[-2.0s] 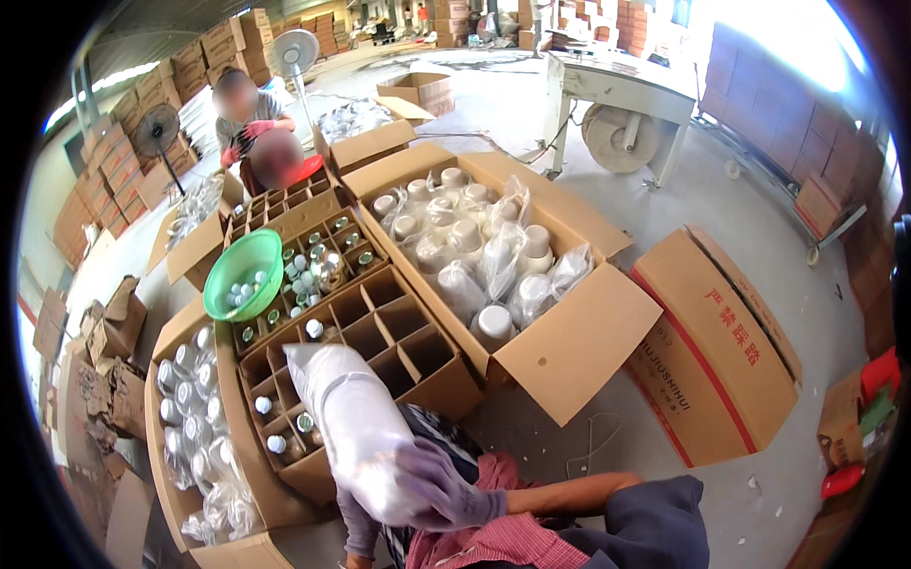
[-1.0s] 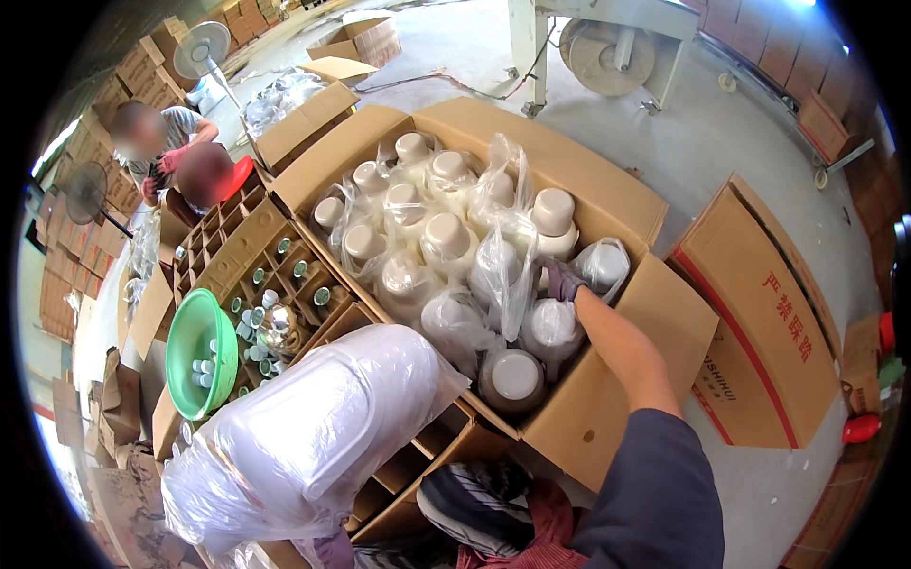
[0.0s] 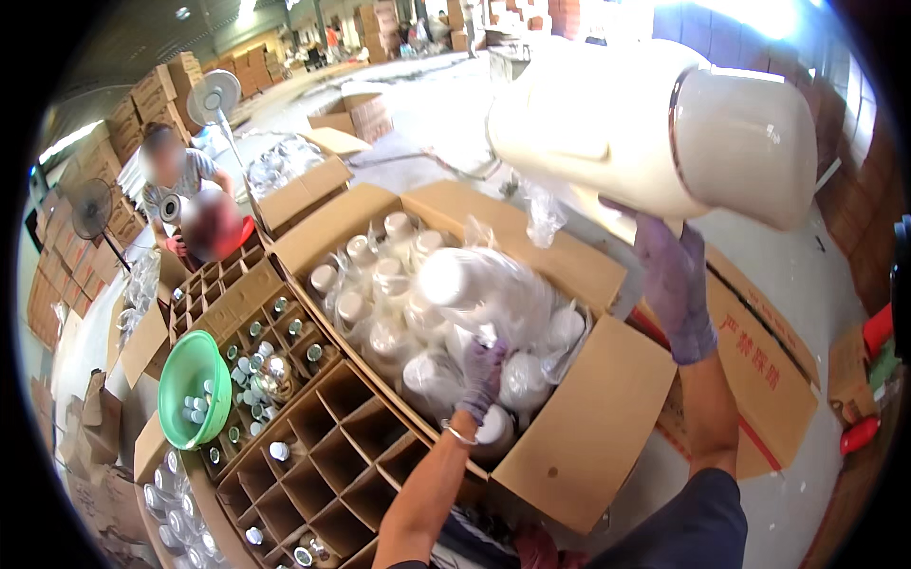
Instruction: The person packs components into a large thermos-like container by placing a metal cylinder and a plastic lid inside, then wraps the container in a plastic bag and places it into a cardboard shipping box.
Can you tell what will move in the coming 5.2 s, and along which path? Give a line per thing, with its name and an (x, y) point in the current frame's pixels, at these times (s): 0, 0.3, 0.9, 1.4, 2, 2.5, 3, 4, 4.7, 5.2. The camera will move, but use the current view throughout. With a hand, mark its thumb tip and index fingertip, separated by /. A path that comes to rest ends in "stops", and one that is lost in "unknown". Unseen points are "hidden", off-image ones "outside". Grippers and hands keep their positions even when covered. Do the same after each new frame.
white thermos wrapped in clear plastic: (484, 296) (499, 322) (464, 342) stops
cream thermos body with handle: (626, 131) (517, 193) outside (391, 561) outside outside outside stops
round beige lid with black center: hidden hidden hidden (307, 509) outside outside (248, 511) (243, 509) (272, 518) (252, 499)
clear plastic bag: (541, 213) (461, 317) (298, 520) (394, 506) (409, 541) stops
left hand: (492, 347)/(492, 343) (462, 349)/(467, 350) outside/(329, 554) outside outside/(262, 567) outside (230, 537)/(226, 516) (244, 517)/(245, 518) (250, 515)/(258, 514) (271, 507)/(240, 503)
right hand: (636, 221)/(612, 214) (539, 301)/(528, 290) (392, 556)/(360, 518) (379, 522)/(365, 514) (276, 566)/(264, 563) (287, 560)/(269, 534) (269, 480)/(267, 472) (269, 517)/(236, 496) (293, 519)/(269, 516) (269, 507)/(257, 490)

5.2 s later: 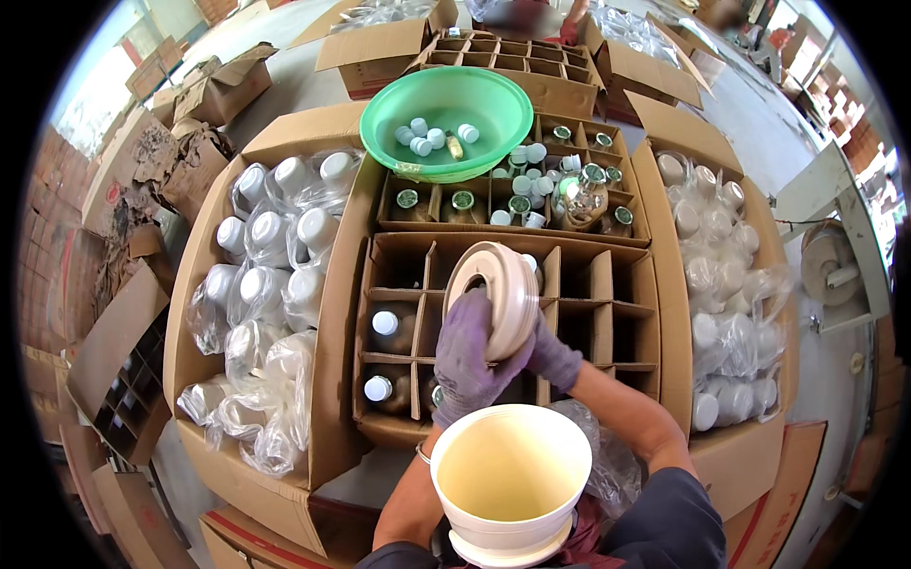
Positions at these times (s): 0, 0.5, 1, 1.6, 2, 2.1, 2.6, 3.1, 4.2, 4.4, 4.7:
round beige lid with black center: (491, 300) (486, 316) (522, 329) (580, 305) (527, 295) (526, 305) (531, 311) (557, 315) (580, 337) (561, 347) (569, 353)
left hand: (528, 337)/(486, 299) (479, 332)/(444, 291) (504, 339)/(472, 293) (584, 330)/(560, 257) (543, 344)/(539, 303) (546, 352)/(553, 321) (528, 323)/(524, 286) (553, 325)/(547, 284) (577, 350)/(556, 304) (575, 344)/(578, 313) (558, 333)/(581, 307)
right hand: (496, 322)/(491, 290) (569, 293)/(557, 293) (559, 311)/(540, 308) (613, 285)/(591, 280) (530, 367)/(524, 319) (569, 350)/(543, 334) (543, 369)/(527, 330) (561, 337)/(550, 291) (585, 372)/(580, 283) (552, 408)/(562, 308) (575, 432)/(544, 363)

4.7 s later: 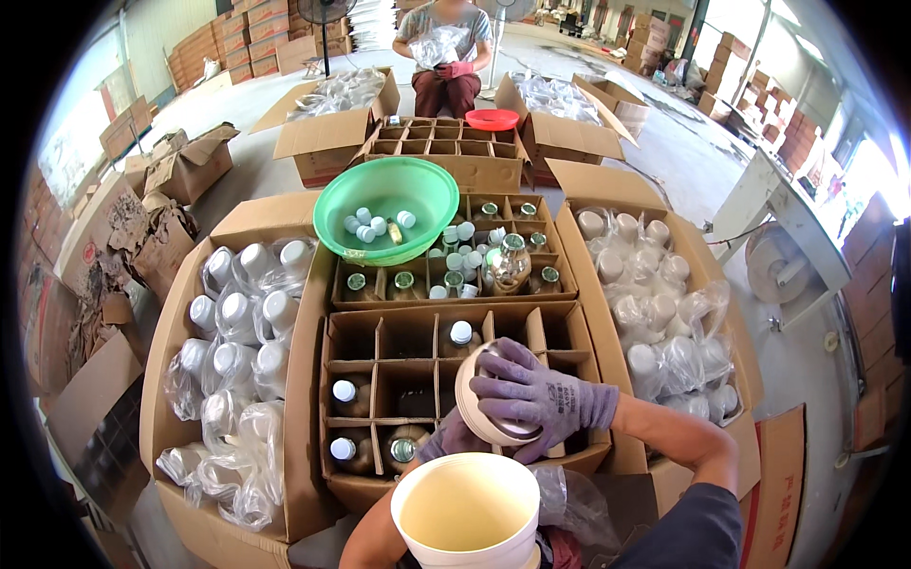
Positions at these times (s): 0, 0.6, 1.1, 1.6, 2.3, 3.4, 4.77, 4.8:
round beige lid with black center: (500, 395) (510, 404) (513, 386) (495, 372) (417, 355) (406, 343) (317, 364) (310, 371)
shiny silver cylindrical liner: (505, 265) (505, 265) (505, 265) (505, 265) (505, 265) (506, 264) (420, 353) (423, 341)
left hand: (487, 380)/(508, 358) (517, 412)/(518, 387) (518, 413)/(505, 363) (509, 404)/(514, 372) (415, 354)/(408, 350) (403, 355)/(391, 346) (377, 363)/(422, 337) (371, 369)/(420, 344)
right hand: (519, 463)/(474, 404) (507, 449)/(502, 368) (526, 351)/(497, 352) (521, 374)/(526, 335) (478, 352)/(480, 321) (517, 244)/(527, 226) (507, 454)/(469, 457) (509, 450)/(477, 434)

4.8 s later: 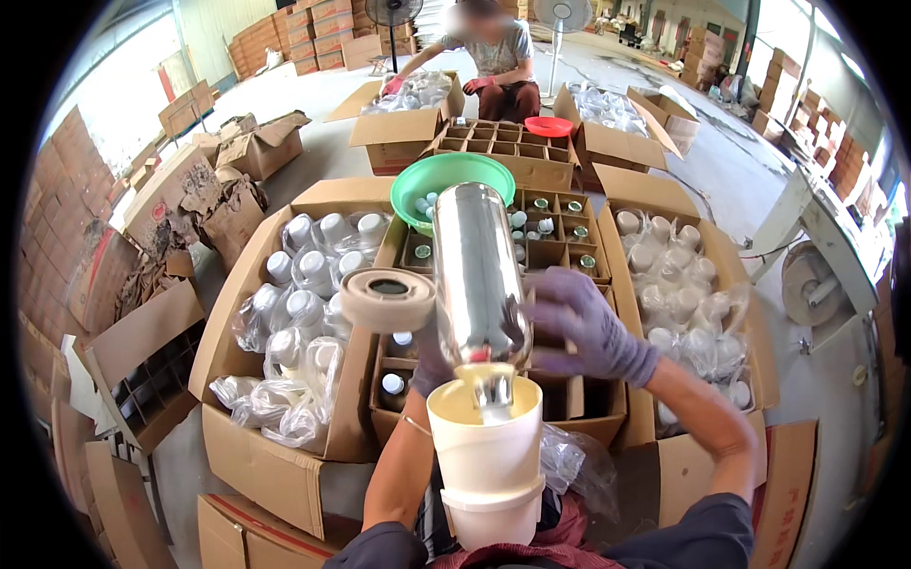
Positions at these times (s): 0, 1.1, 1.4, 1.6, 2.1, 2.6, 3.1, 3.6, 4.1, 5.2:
cream thermos body with handle: (488, 459) (497, 475) (496, 470) (493, 475) (494, 485) (508, 507) (503, 522) (503, 524) (500, 520) (518, 534)
round beige lid with black center: (387, 299) (427, 350) (485, 382) (490, 394) (503, 442) (518, 442) (504, 442) (514, 447) (506, 436) (554, 475)
left hand: (436, 301)/(477, 289) (398, 352)/(397, 335) (459, 384)/(459, 355) (467, 395)/(484, 379) (449, 428)/(452, 407) (535, 543)/(536, 495) (532, 527)/(543, 492) (524, 529)/(533, 496) (559, 534)/(562, 497) (484, 525)/(481, 490)
right hand: (535, 356)/(513, 324) (499, 407)/(480, 407) (539, 356)/(505, 339) (548, 375)/(507, 362) (531, 471)/(522, 428) (511, 440)/(531, 411) (521, 442)/(521, 402) (530, 438)/(523, 409) (508, 431)/(513, 396) (563, 449)/(557, 436)

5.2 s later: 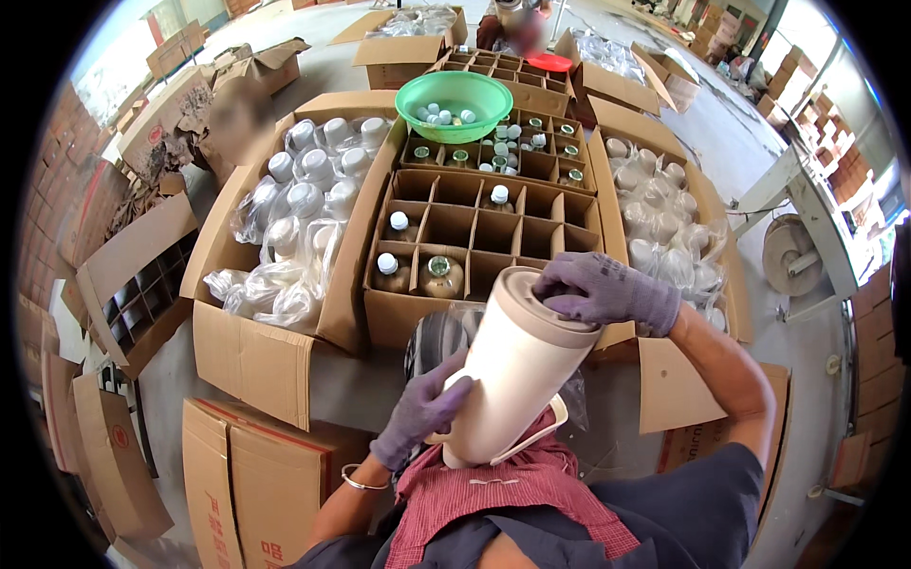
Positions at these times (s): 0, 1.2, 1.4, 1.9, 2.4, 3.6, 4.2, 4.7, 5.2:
cream thermos body with handle: (512, 373) (482, 359) (477, 352) (477, 352) (477, 352) (477, 352) (319, 295) (227, 237) (215, 247)
round beige lid with black center: (547, 304) (494, 269) (485, 266) (485, 266) (485, 266) hidden hidden hidden hidden
clear plastic bag: (572, 395) (572, 395) (557, 367) (552, 278) (538, 319) (473, 333) (347, 300) (231, 241) (217, 252)
left hand: (474, 384)/(470, 353) (432, 357)/(444, 342) (402, 301)/(424, 304) (464, 260)/(472, 252) (491, 256)/(478, 222) (373, 397)/(381, 377) (352, 319)/(354, 307) (268, 266)/(254, 250) (253, 281)/(254, 279)
right hand: (551, 297)/(544, 288) (524, 255)/(521, 266) (496, 265)/(480, 273) (580, 205)/(566, 201) (537, 232)/(519, 246) (537, 454)/(529, 434) (448, 381)/(424, 351) (243, 265)/(221, 244) (265, 271)/(261, 263)

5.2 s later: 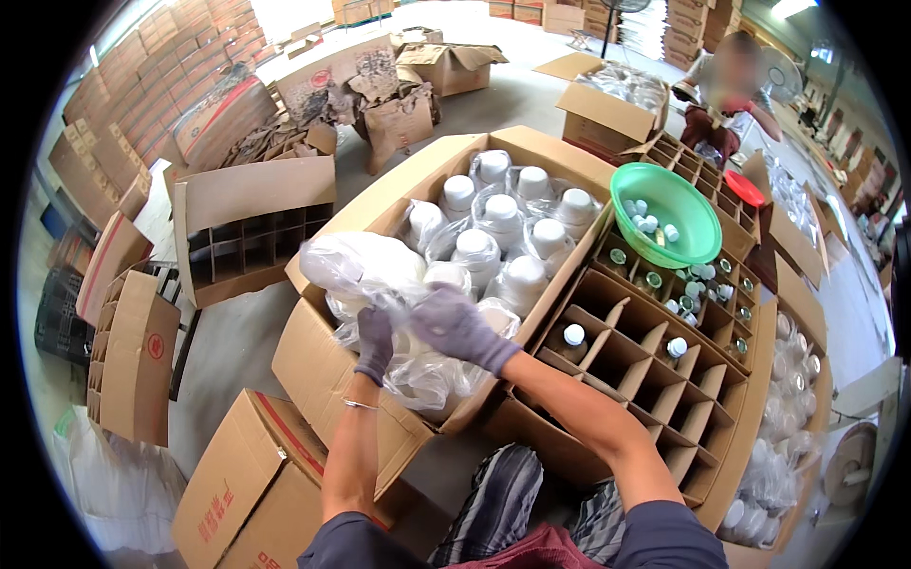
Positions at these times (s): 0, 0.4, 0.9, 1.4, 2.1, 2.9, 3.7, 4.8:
cream thermos body with handle: (367, 273) (397, 247) (418, 264) stops
clear plastic bag: (364, 272) (395, 243) (418, 264) stops
pale lavender-white thermos: (521, 282) (521, 282) (530, 277) (514, 343) (622, 528) (577, 492) (595, 498) (622, 498)
clear plastic bag: (518, 286) (518, 286) (524, 282) (513, 330) (662, 492) (529, 468) hidden hidden
left hand: (390, 310)/(391, 306) (396, 316)/(393, 296) (425, 302)/(423, 307) (481, 347)/(502, 330) (613, 414)/(627, 393) (520, 421)/(524, 415) (597, 371)/(619, 414) (631, 471)/(647, 426)
right hand: (417, 327)/(415, 315) (520, 291)/(506, 265) (522, 281)/(522, 272) (574, 472)/(575, 471) (673, 510)/(697, 463) (620, 514)/(621, 516) (621, 494)/(623, 498) (694, 502)/(682, 474)

